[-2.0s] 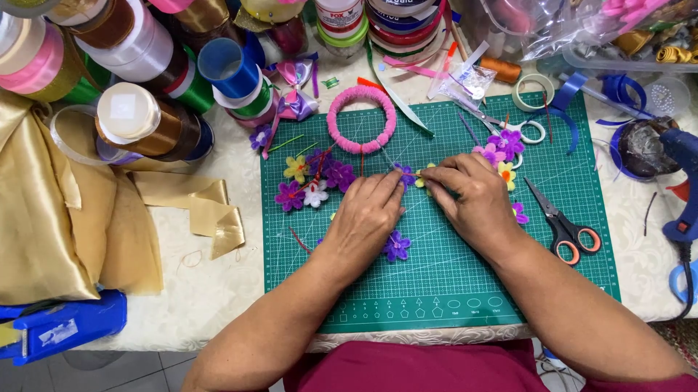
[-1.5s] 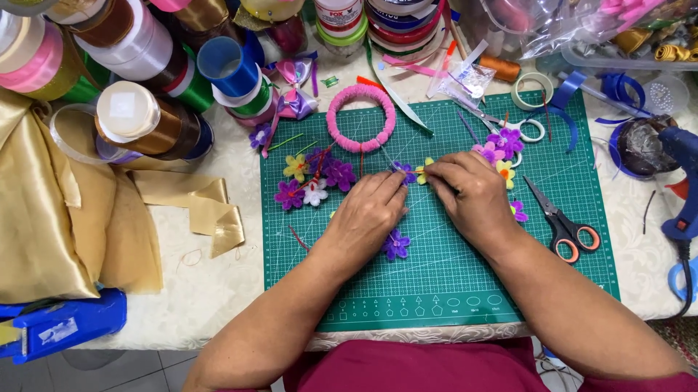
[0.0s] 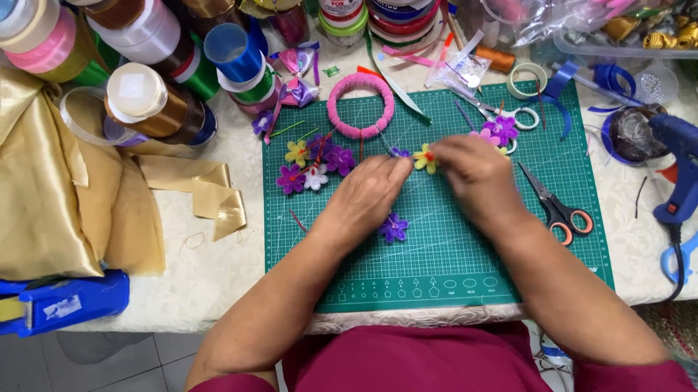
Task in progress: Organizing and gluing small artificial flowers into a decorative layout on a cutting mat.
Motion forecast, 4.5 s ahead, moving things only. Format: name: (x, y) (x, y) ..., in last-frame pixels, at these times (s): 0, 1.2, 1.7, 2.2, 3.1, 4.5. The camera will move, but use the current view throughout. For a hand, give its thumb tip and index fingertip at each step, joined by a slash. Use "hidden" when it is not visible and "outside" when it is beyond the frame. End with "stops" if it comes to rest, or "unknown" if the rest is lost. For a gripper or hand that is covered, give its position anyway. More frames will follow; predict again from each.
magenta-purple flower with light green stem: hidden (414, 194) (390, 190) (394, 184) (390, 180) (391, 176)
left hand: (395, 176)/(403, 169) (395, 173)/(398, 151) (392, 190)/(384, 169) (392, 181)/(389, 171) (416, 232)/(403, 213) (415, 223)/(402, 188)
right hand: (444, 155)/(435, 150) (427, 196)/(429, 182) (433, 169)/(423, 164) (427, 167)/(418, 163) (411, 162)/(403, 151) (403, 165)/(396, 156)

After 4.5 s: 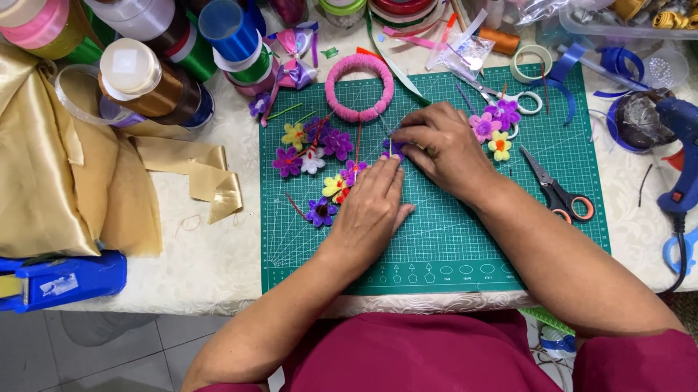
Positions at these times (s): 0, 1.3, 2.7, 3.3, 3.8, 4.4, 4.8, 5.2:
left hand: (414, 206)/(401, 170) (418, 201)/(404, 166) (409, 199)/(405, 166) (392, 160)/(397, 140) (389, 159)/(401, 111) (392, 152)/(407, 111) (396, 154)/(410, 111) (395, 155)/(408, 117)
right hand: (403, 147)/(396, 137) (415, 137)/(414, 135) (415, 139)/(411, 132) (428, 145)/(416, 126) (427, 143)/(415, 133) (426, 143)/(420, 126) (429, 143)/(422, 123) (428, 145)/(418, 128)

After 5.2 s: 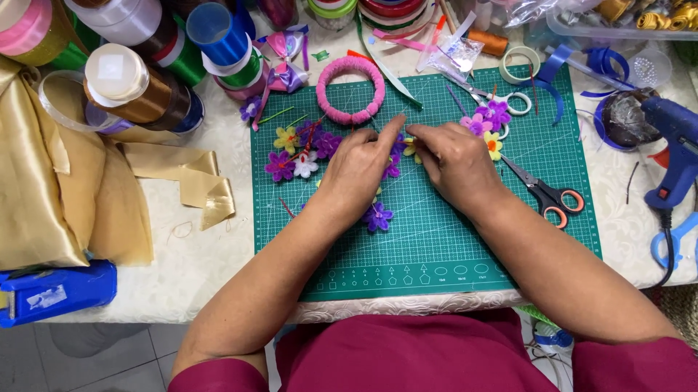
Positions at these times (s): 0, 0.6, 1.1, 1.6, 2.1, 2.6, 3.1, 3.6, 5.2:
blue hot glue gun: (675, 135) (675, 135) (675, 135) (675, 135) (675, 135) (682, 134) (681, 124) (571, 146) (657, 109)
left hand: (387, 157)/(399, 120) (385, 163)/(389, 128) (384, 160)/(391, 102) (386, 162)/(391, 103) (384, 160)/(391, 115) (391, 169)/(392, 116) (389, 158)/(388, 118) (393, 150)/(391, 142) (387, 155)/(383, 145)
right hand: (420, 147)/(409, 131) (418, 147)/(407, 132) (415, 149)/(403, 146) (416, 149)/(404, 142) (555, 147)/(562, 134) (665, 186)/(685, 183) (666, 150)/(654, 162) (571, 161)/(554, 146) (627, 147)/(615, 142)

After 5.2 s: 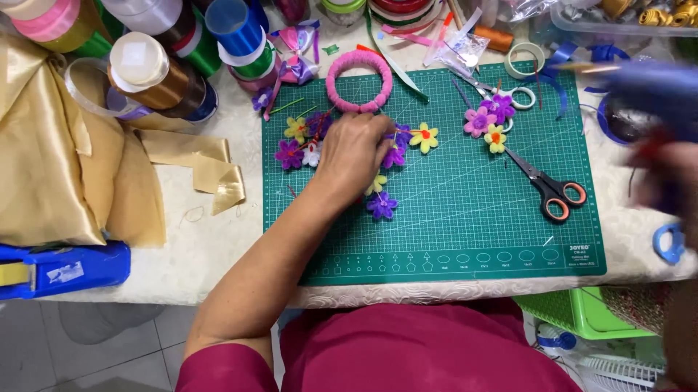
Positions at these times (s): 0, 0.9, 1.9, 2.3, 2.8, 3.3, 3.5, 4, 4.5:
yellow flower with orange center and red stem: (424, 136) (424, 136) (431, 137) (433, 137) (424, 82) (396, 88) (397, 91) (404, 96) (404, 94)
blue hot glue gun: (654, 98) (488, 91) (568, 58) (570, 59) (542, 83) (504, 143) (501, 142) (497, 140) (496, 139)
left hand: (391, 146)/(388, 135) (390, 130)/(381, 134) (431, 120)/(432, 134) (416, 124)/(426, 131) (417, 97)/(414, 85) (391, 100)/(375, 83) (392, 102)/(376, 85) (400, 107)/(383, 89) (399, 106)/(384, 88)
right hand: (625, 135)/(614, 132) (482, 112)/(472, 127) (554, 73)/(544, 79) (551, 77)/(542, 76) (524, 110)/(522, 112) (482, 163)/(488, 164) (480, 159)/(487, 170) (479, 158)/(489, 176) (479, 157)/(489, 179)

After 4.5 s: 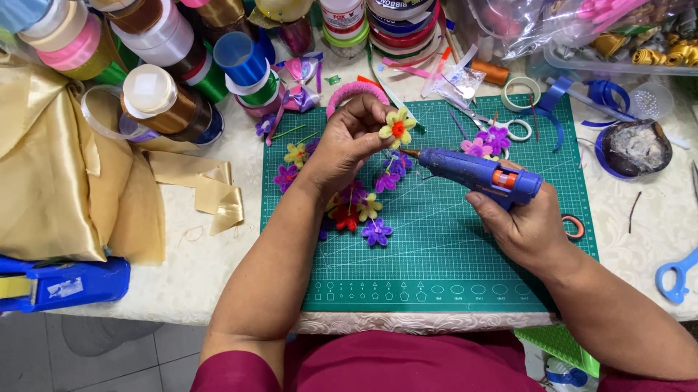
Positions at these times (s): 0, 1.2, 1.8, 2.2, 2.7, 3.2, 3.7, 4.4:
yellow flower with orange center and red stem: (397, 127) (393, 123) (388, 121) (381, 118) (389, 119) (409, 141) (425, 181) (432, 168)
blue hot glue gun: (482, 176) (478, 179) (475, 181) (498, 177) (692, 159) (672, 158) stops
left hand: (393, 138)/(379, 121) (388, 136)/(374, 118) (383, 132)/(371, 115) (378, 126)/(365, 111) (382, 127)/(370, 112) (403, 145)/(396, 130) (427, 180)/(428, 145) (396, 184)/(389, 170)
right hand: (470, 191)/(481, 212) (468, 186)/(481, 202) (466, 189)/(478, 196) (502, 194)/(517, 180) (680, 173)/(676, 183) (647, 196)/(652, 193) (436, 175)/(433, 170) (443, 163)/(446, 174)

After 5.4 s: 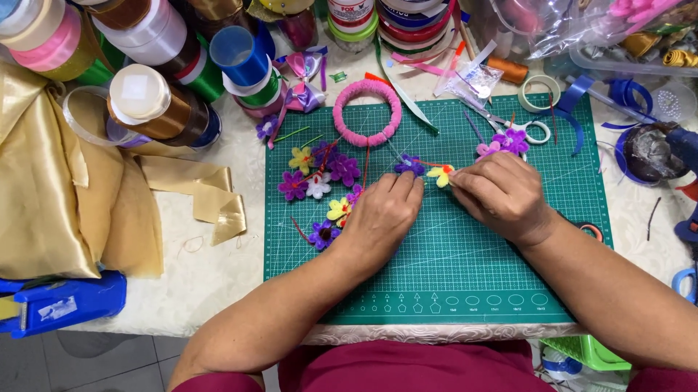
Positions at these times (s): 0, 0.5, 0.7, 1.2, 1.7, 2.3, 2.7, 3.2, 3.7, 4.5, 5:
left hand: (415, 196)/(418, 181) (410, 211)/(416, 183) (410, 211)/(416, 183) (413, 210)/(418, 184) (414, 208)/(417, 183) (413, 202)/(417, 184) (413, 201)/(418, 183) (414, 200)/(419, 182) (414, 200)/(419, 183) (414, 206)/(419, 184) (413, 209)/(419, 183)
right hand: (450, 170)/(453, 179) (441, 172)/(446, 178) (440, 170)/(444, 177) (443, 167)/(444, 172) (449, 172)/(444, 172) (453, 171)/(447, 170) (437, 173)/(424, 165) stops

